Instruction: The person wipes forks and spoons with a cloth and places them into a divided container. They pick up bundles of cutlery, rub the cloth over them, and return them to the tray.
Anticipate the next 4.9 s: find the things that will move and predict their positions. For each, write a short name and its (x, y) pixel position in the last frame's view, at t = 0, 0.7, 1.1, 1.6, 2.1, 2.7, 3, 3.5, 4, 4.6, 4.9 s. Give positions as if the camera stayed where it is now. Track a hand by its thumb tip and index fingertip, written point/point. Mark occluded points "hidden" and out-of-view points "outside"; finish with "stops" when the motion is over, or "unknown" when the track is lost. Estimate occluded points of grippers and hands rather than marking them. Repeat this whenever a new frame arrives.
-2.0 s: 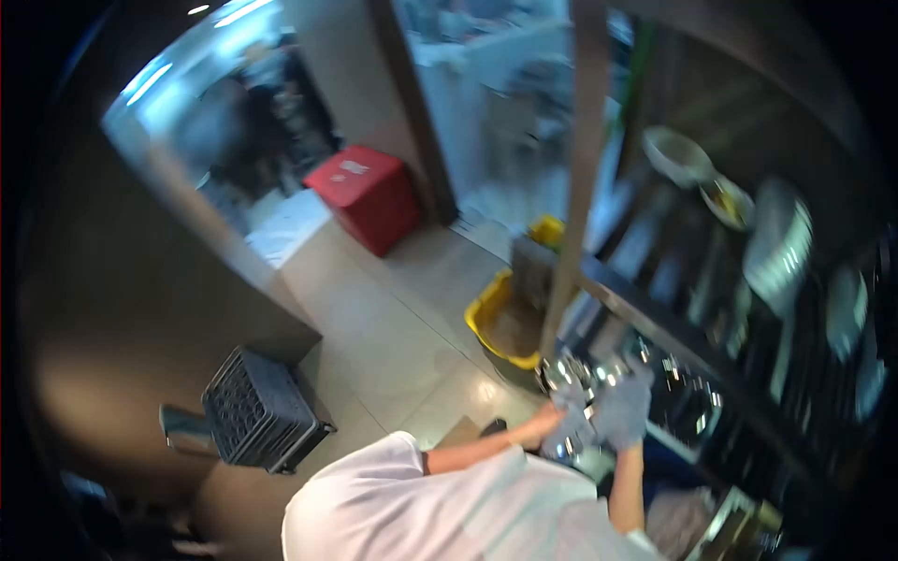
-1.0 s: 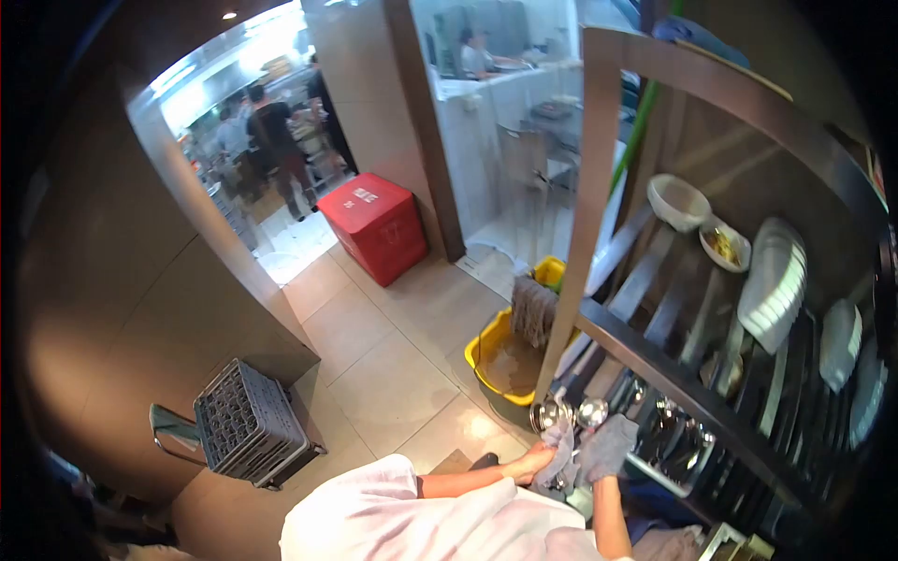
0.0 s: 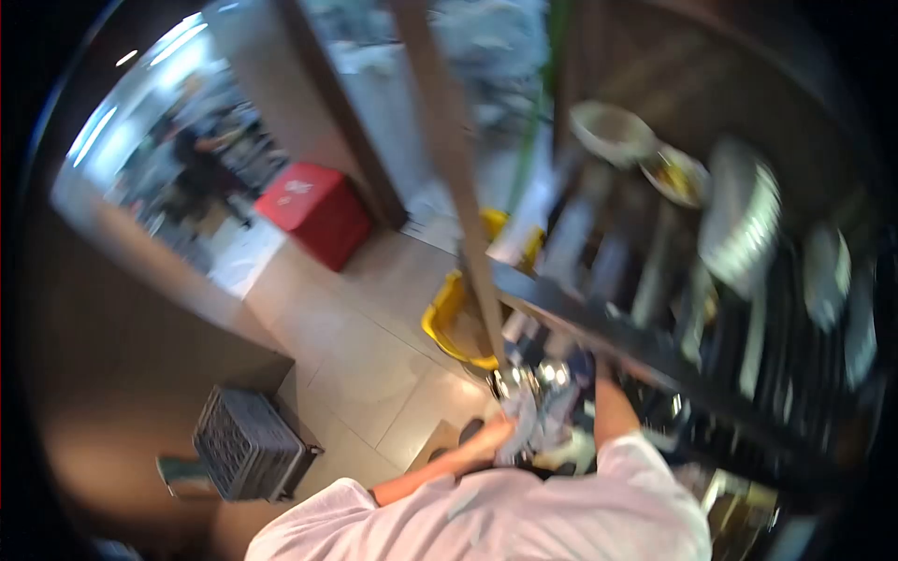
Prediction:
grey cloth: (544, 414) (542, 407) (577, 412) (569, 427) (578, 419) (554, 438) (548, 441) (545, 440) (538, 438) (555, 416) (544, 425)
bundle of steel serving spoons: (522, 383) (519, 380) (526, 385) (527, 393) (530, 388) (525, 400) (526, 401) (523, 392) (513, 392) (516, 392) (524, 379)
left hand: (524, 413)/(530, 401) (517, 414)/(524, 408) (526, 412)/(534, 408) (535, 425)/(545, 421) (536, 425)/(546, 418) (530, 435)/(540, 420) (529, 432)/(537, 431) (524, 424)/(534, 423) (525, 432)/(532, 420) (523, 425)/(536, 416) (536, 417)/(543, 414)
right hand: (586, 350)/(594, 346) (585, 345)/(594, 341) (628, 382)/(611, 381) (571, 397)/(579, 394) (575, 386)/(582, 385) (559, 410)/(566, 410) (579, 415)/(590, 411) (550, 417)/(548, 410) (530, 413)/(534, 408) (569, 379)/(569, 382) (544, 409)/(556, 388)

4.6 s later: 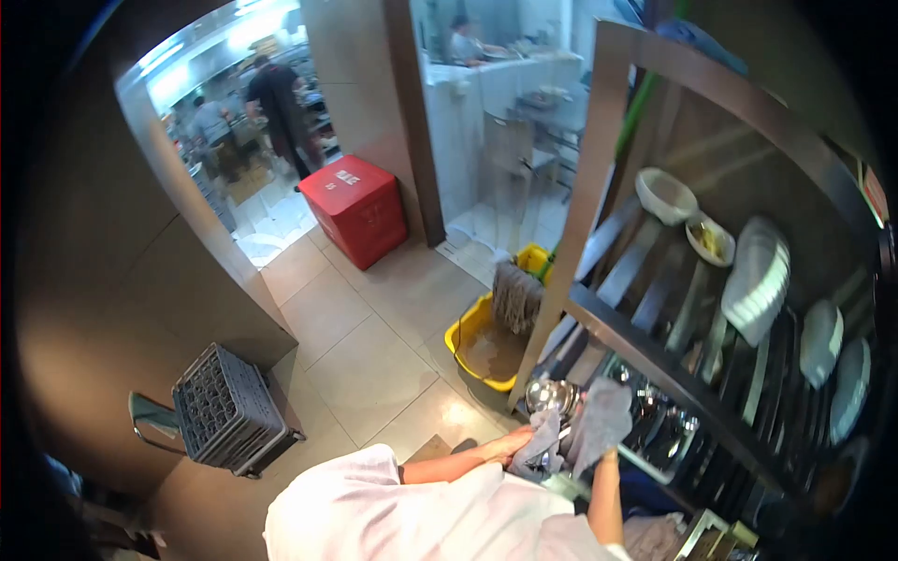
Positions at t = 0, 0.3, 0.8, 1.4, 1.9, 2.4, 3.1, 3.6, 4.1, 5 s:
bundle of steel serving spoons: (550, 398) (561, 387) (562, 395) (563, 393) (562, 387) (562, 385) (568, 387) (564, 399) (565, 387) (567, 402)
left hand: (552, 429)/(562, 425) (568, 421)/(573, 421) (562, 424)/(566, 424) (565, 417)/(571, 413) (563, 423)/(561, 426) (564, 419)/(570, 414) (559, 423)/(567, 423) (557, 429)/(566, 426) (558, 420)/(565, 419) (554, 434)/(562, 434)
right hand: (598, 394)/(597, 397) (570, 420)/(586, 401) (583, 418)/(590, 405) (595, 397)/(596, 396) (582, 400)/(584, 399) (586, 417)/(592, 406) (587, 420)/(597, 407) (590, 416)/(595, 408) (587, 412)/(590, 403) (616, 403)/(620, 402)

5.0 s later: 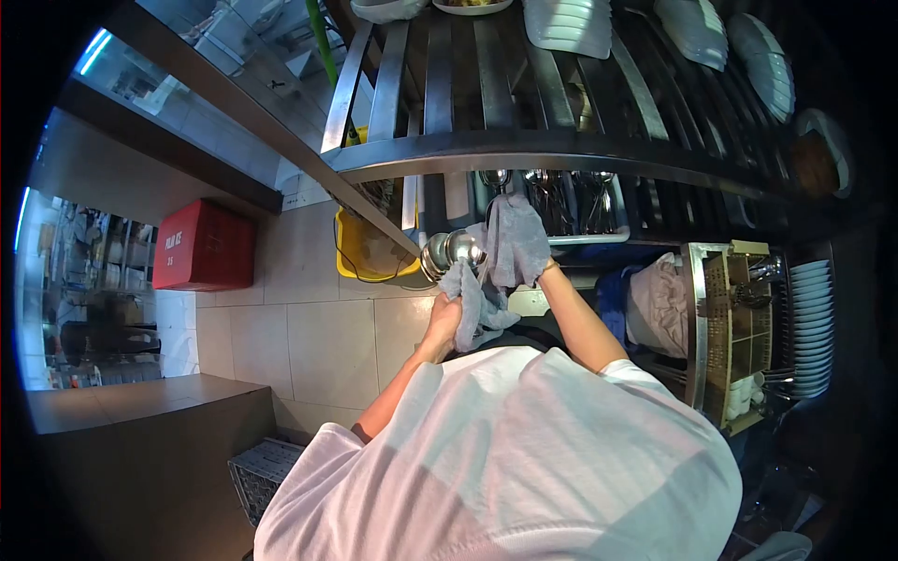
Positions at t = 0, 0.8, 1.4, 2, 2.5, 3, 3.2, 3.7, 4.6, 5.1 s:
grey cloth: (502, 259) (506, 264) (483, 275) (491, 272) (488, 257) (488, 265) (483, 284) (486, 268) (480, 258) (487, 260)
bundle of steel serving spoons: (450, 252) (462, 252) (446, 235) (440, 233) (437, 246) (443, 248) (443, 244) (442, 243) (432, 242) (443, 251)
left hand: (466, 291)/(474, 283) (472, 291)/(480, 283) (456, 279)/(467, 273) (467, 275)/(470, 262) (458, 283)/(465, 275) (464, 283)/(472, 276) (459, 285)/(466, 274) (450, 277)/(461, 271) (457, 279)/(463, 268) (461, 291)/(471, 277)
right hand: (496, 216)/(500, 213) (505, 231)/(510, 229) (469, 260)/(470, 253) (473, 254)/(477, 245) (482, 225)/(478, 222) (482, 232)/(490, 227) (473, 258)/(476, 253) (479, 243)/(481, 237) (476, 238)/(478, 231) (487, 219)/(481, 205)

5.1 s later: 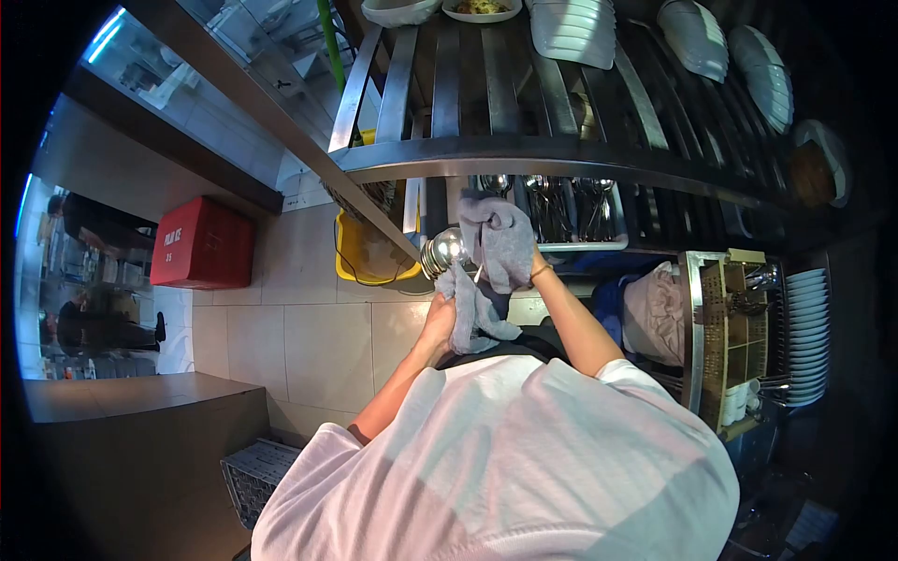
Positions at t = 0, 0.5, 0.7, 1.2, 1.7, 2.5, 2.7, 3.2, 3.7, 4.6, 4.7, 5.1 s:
grey cloth: (488, 264) (486, 280) (482, 281) (483, 274) (488, 275) (478, 282) (479, 277) (488, 286) (480, 293) (479, 261) (477, 253) (487, 260)
bundle of steel serving spoons: (445, 254) (447, 252) (444, 251) (442, 240) (445, 246) (450, 234) (442, 236) (450, 256) (452, 252) (441, 237) (439, 238) (435, 232)
left hand: (462, 293)/(472, 280) (467, 293)/(477, 283) (461, 287)/(469, 281) (458, 284)/(465, 274) (464, 292)/(472, 280) (454, 277)/(461, 271) (456, 279)/(464, 271) (460, 304)/(468, 290) (468, 300)/(476, 288) (463, 280)/(465, 265) (463, 275)/(467, 265) (469, 264)/(468, 258)
right hand: (490, 224)/(484, 209) (480, 239)/(488, 235) (482, 250)/(484, 251) (474, 249)/(480, 246) (473, 239)/(479, 234) (472, 261)/(474, 249) (472, 264)/(475, 251) (485, 259)/(483, 255) (465, 273)/(470, 269) (474, 256)/(477, 251) (474, 248)/(476, 244) (481, 247)/(481, 241)

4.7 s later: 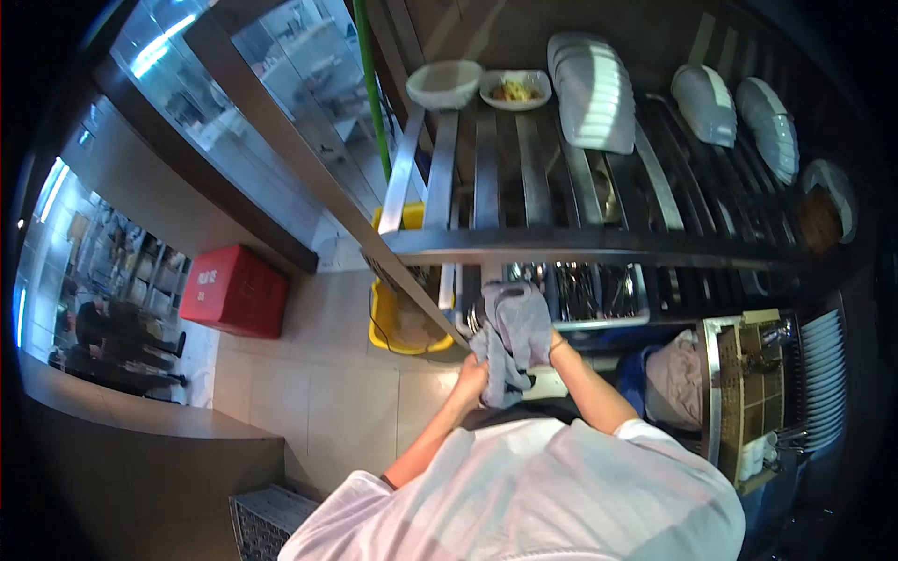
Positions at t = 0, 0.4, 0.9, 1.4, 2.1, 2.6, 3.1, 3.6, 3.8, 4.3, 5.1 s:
grey cloth: (511, 332) (520, 339) (535, 340) (515, 371) (510, 352) (513, 356) (516, 342) (521, 345) (524, 338) (527, 351) (515, 351)
bundle of steel serving spoons: (476, 317) (473, 311) (498, 323) (489, 338) (476, 319) (477, 317) (482, 317) (482, 312) (490, 321) (495, 327) (474, 320)
left hand: (497, 352)/(500, 343) (503, 343)/(502, 336) (514, 366)/(517, 354) (500, 379)/(501, 358) (491, 357)/(494, 345) (494, 359)/(495, 335) (493, 357)/(496, 344) (502, 351)/(506, 342) (507, 359)/(512, 350) (507, 363)/(514, 352) (495, 355)/(501, 345)
right hand: (508, 328)/(510, 324) (515, 327)/(515, 321) (530, 320)/(529, 317) (514, 352)/(517, 342) (507, 342)/(500, 326) (503, 337)/(501, 315) (519, 311)/(522, 308) (517, 331)/(519, 323) (517, 310)/(520, 302) (523, 323)/(525, 321) (516, 347)/(507, 332)

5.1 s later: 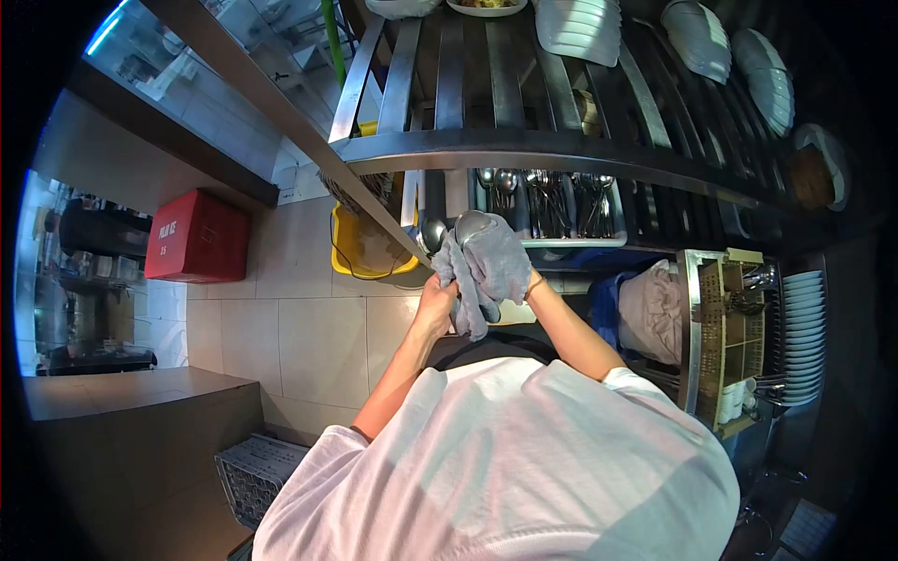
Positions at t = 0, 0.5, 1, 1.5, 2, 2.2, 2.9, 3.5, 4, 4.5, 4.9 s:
bundle of steel serving spoons: (436, 234) (441, 221) (443, 229) (446, 231) (436, 235) (445, 225) (437, 245) (438, 220) (439, 226) (438, 233) (456, 228)
right hand: (483, 263)/(473, 247) (478, 253)/(478, 237) (472, 246)/(472, 235) (478, 235)/(487, 228) (480, 241)/(479, 234) (467, 245)/(467, 238) (474, 231)/(477, 231) (464, 249)/(471, 244) (465, 246)/(465, 229) (467, 253)/(468, 245) (468, 252)/(465, 243)

